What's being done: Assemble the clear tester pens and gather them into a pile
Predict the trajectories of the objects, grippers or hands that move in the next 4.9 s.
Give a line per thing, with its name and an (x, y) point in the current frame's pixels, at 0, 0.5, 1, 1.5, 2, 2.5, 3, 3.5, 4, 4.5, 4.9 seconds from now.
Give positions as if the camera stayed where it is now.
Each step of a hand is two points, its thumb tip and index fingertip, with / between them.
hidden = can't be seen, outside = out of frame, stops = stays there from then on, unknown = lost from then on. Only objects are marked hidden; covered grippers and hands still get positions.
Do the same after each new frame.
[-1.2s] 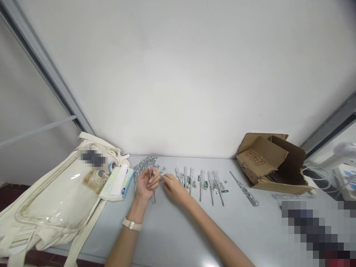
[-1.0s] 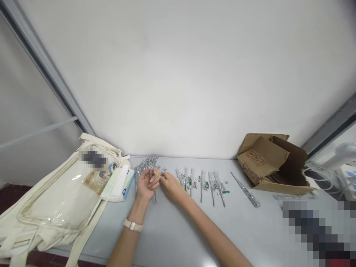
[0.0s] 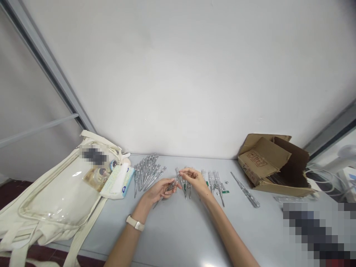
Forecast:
clear tester pen: (166, 191) (165, 189) (163, 187) (161, 185) (162, 185) (166, 187) (170, 192) (171, 193) (172, 194) (174, 197) (175, 197)
left hand: (175, 179)/(179, 188) (173, 177)/(177, 184) (170, 172)/(173, 178) (166, 170)/(170, 175) (166, 170)/(171, 175) (171, 174)/(175, 181) (178, 181)/(183, 192) (180, 186)/(183, 198) (179, 187)/(182, 199) (181, 200)/(180, 203) (181, 205)/(178, 201)
right hand: (181, 173)/(180, 173) (179, 174)/(175, 176) (179, 177)/(175, 177) (179, 178)/(177, 177) (179, 180)/(176, 179) (178, 178)/(179, 178) (183, 182)/(183, 180) (183, 188)/(184, 187) (183, 189)/(184, 189) (182, 199)/(178, 196) (182, 199)/(178, 198)

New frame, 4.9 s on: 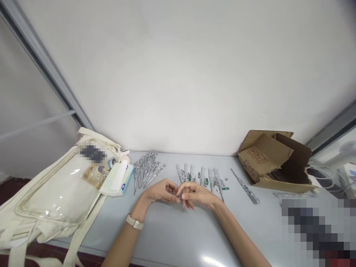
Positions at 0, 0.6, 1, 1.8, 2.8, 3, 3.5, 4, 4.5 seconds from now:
clear tester pen: (175, 194) (175, 190) (175, 189) (177, 187) (177, 186) (177, 184) (178, 190) (178, 185) (180, 189)
left hand: (180, 202)/(177, 198) (182, 183)/(183, 189) (181, 187)/(179, 189) (180, 193)/(176, 189) (182, 190)/(179, 187) (182, 189)/(176, 185) (182, 188)/(183, 190) (181, 189)/(177, 186) (182, 192)/(180, 188)
right hand: (182, 196)/(178, 195) (187, 181)/(184, 182) (190, 180)/(185, 184) (188, 185)/(182, 183) (190, 182)/(185, 186) (189, 179)/(182, 183) (189, 187)/(186, 192) (189, 181)/(185, 184) (191, 186)/(187, 189)

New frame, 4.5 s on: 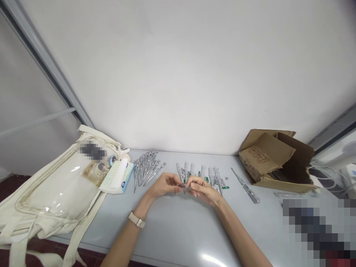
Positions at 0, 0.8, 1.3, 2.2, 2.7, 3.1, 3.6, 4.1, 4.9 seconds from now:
clear tester pen: (180, 188) (179, 179) (174, 177) (176, 184) (177, 187) (178, 192) (179, 191) (174, 178) (160, 168)
clear tester screwdriver: (246, 187) (246, 187) (244, 186) (215, 184) (212, 188) (212, 192) (212, 195) (224, 177) (238, 178)
left hand: (182, 190)/(180, 186) (183, 182)/(181, 176) (176, 171)/(179, 173) (180, 176)/(183, 186) (182, 180)/(183, 190) (184, 186)/(182, 196) (184, 186)/(179, 195) (175, 172)/(177, 181) (161, 172)/(163, 168)
right hand: (191, 185)/(187, 188) (193, 173)/(186, 172) (246, 189)/(245, 184) (223, 185)/(213, 180) (222, 187)/(213, 185) (219, 190)/(214, 193) (218, 189)/(219, 205) (229, 178)/(227, 186) (226, 179)/(223, 175)

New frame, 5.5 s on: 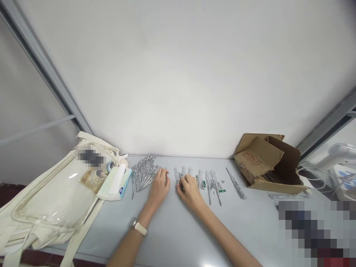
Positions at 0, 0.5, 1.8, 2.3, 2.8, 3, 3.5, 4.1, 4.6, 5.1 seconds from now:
clear tester pen: (177, 176) (172, 184) (155, 176) (162, 183) (162, 184) (161, 183) (166, 181) (164, 179) stops
small green circuit board: hidden hidden (183, 187) (182, 187) (181, 187) (177, 192) (181, 183) stops
left hand: (166, 176)/(169, 175) (174, 177)/(171, 178) (158, 162)/(161, 166) (174, 174)/(176, 178) (177, 178)/(176, 180) (178, 178)/(175, 180) (179, 181)/(177, 184) (179, 179)/(174, 183) stops
right hand: (180, 184)/(181, 187) (183, 182)/(183, 187) (188, 181)/(185, 181) (186, 179)/(181, 177) (182, 188)/(183, 189) (179, 192)/(180, 193) (182, 182)/(182, 185) (184, 176)/(181, 173) (181, 175)/(180, 174) (185, 181)/(184, 179)

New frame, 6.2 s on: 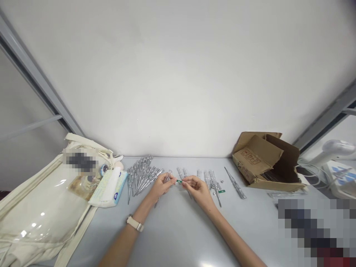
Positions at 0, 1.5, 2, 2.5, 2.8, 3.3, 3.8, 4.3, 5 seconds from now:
clear tester pen: (165, 182) (165, 183) (168, 182) (171, 181) (172, 182) (174, 184) stops
small green circuit board: (179, 182) (179, 182) (184, 175) (183, 179) (182, 181) (181, 184) stops
left hand: (178, 178)/(174, 182) (177, 177)/(173, 183) (176, 179)/(175, 184) (173, 181)/(175, 181) (173, 182)/(175, 183) (175, 185)/(177, 186) stops
right hand: (183, 183)/(183, 181) (184, 184)/(182, 182) (191, 178)/(188, 176) (190, 181)/(188, 179) (189, 184)/(185, 181) (188, 185)/(184, 182) (186, 186)/(183, 183) stops

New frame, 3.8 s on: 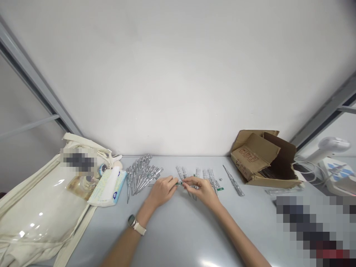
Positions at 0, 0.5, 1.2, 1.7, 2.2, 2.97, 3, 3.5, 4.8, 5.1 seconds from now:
clear tester pen: (174, 183) (173, 184) (174, 184) (165, 177) (149, 168) (169, 178) stops
left hand: (175, 185)/(176, 186) (174, 185)/(176, 186) (174, 184)/(176, 186) (169, 173)/(167, 179) (153, 164)/(155, 169) (169, 179)/(170, 182) stops
right hand: (185, 184)/(182, 182) (184, 184)/(180, 182) (182, 184)/(182, 184) (184, 184)/(178, 176) (170, 181)/(162, 178) (183, 173)/(184, 172) (183, 172)/(185, 171) (177, 178)/(175, 179) (179, 179)/(178, 178) (177, 177)/(177, 176)

